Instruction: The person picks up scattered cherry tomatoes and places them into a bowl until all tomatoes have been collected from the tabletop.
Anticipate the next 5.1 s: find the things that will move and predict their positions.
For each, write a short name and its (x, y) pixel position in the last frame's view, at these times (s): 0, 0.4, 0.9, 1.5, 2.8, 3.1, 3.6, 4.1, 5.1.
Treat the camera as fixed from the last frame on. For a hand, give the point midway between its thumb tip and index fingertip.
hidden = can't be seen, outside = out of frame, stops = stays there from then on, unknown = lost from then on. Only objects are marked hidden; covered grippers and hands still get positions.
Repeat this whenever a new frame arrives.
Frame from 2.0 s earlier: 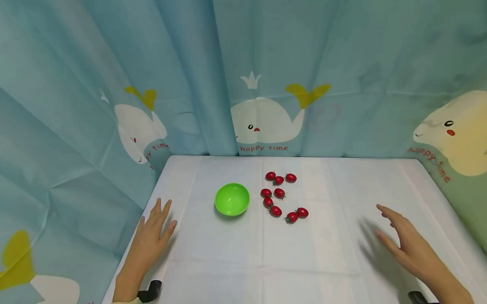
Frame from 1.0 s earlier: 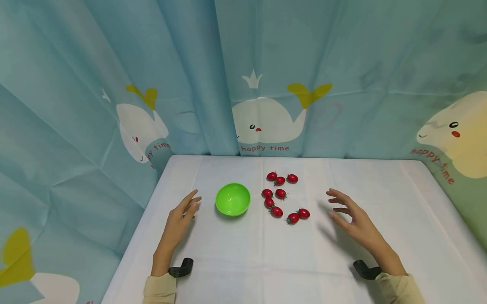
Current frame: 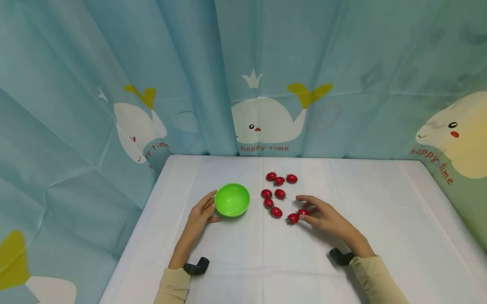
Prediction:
red cherry tomato: (303, 214) (302, 213) (303, 215) (303, 209) (251, 194) (240, 197) (232, 204) (232, 208) (233, 209)
right hand: (298, 210) (294, 211) (294, 216) (299, 211) (248, 197) (236, 199) (229, 208) (229, 213) (245, 201)

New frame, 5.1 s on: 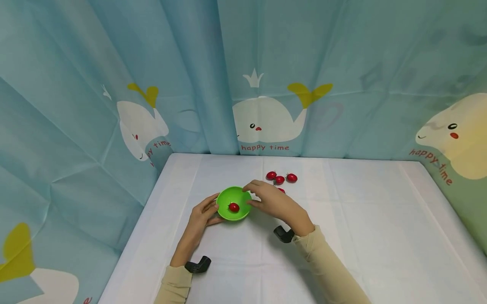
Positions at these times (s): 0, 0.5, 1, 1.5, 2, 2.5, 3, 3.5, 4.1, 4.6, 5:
red cherry tomato: (291, 216) (291, 216) (291, 216) (291, 216) (291, 216) (287, 217) (287, 218) (288, 219) (288, 207) (270, 191) (252, 191)
right hand: (245, 199) (262, 198) (278, 192) (290, 201) (291, 212) (288, 217) (288, 218) (289, 220) (288, 210) (269, 193) (252, 193)

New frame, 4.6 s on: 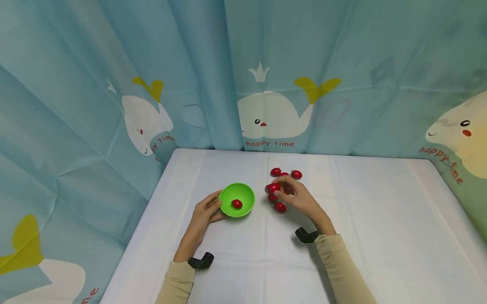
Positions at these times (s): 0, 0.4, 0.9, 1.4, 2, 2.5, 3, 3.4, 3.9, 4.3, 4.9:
red cherry tomato: (275, 187) (257, 188) (243, 195) (242, 196) (240, 201) stops
right hand: (273, 189) (257, 190) (243, 197) (243, 198) (241, 202) (241, 203) (249, 201) (263, 198) (277, 203) (284, 209) (279, 212)

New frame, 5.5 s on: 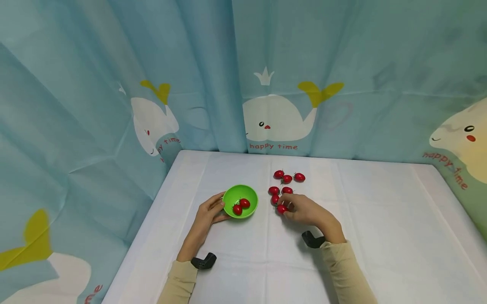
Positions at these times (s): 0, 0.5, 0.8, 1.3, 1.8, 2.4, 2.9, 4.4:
red cherry tomato: (282, 209) (271, 203) (261, 200) (254, 196) (247, 194) (244, 197) stops
right hand: (282, 212) (269, 207) (260, 204) (252, 199) (245, 196) (242, 197) (241, 201) (279, 195)

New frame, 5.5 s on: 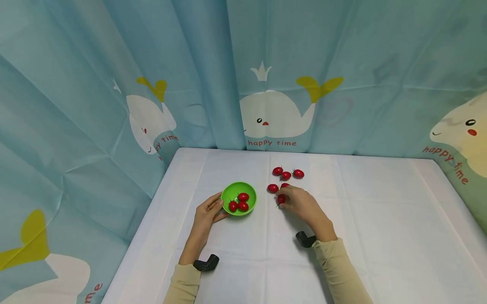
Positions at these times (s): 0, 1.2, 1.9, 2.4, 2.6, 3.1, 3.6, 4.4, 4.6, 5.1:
red cherry tomato: (281, 199) (269, 196) (247, 186) (237, 195) stops
right hand: (278, 203) (266, 199) (242, 190) (233, 196) (233, 198) (234, 201) (234, 199) (253, 189) (263, 187) (271, 190)

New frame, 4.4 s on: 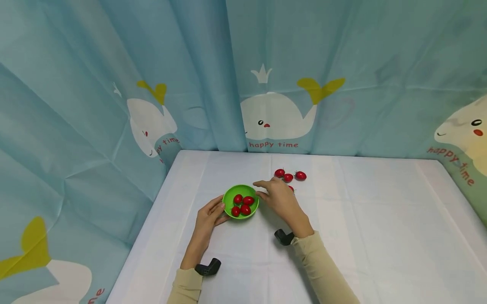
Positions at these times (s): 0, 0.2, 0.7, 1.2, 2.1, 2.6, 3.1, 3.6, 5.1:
red cherry tomato: (275, 191) (275, 191) (274, 191) (274, 191) (263, 188) (257, 190) (250, 195) (245, 200) (245, 201)
right hand: (254, 191) (264, 189) (272, 192) (271, 194) (260, 190) (254, 192) (247, 196) (241, 203) (239, 203)

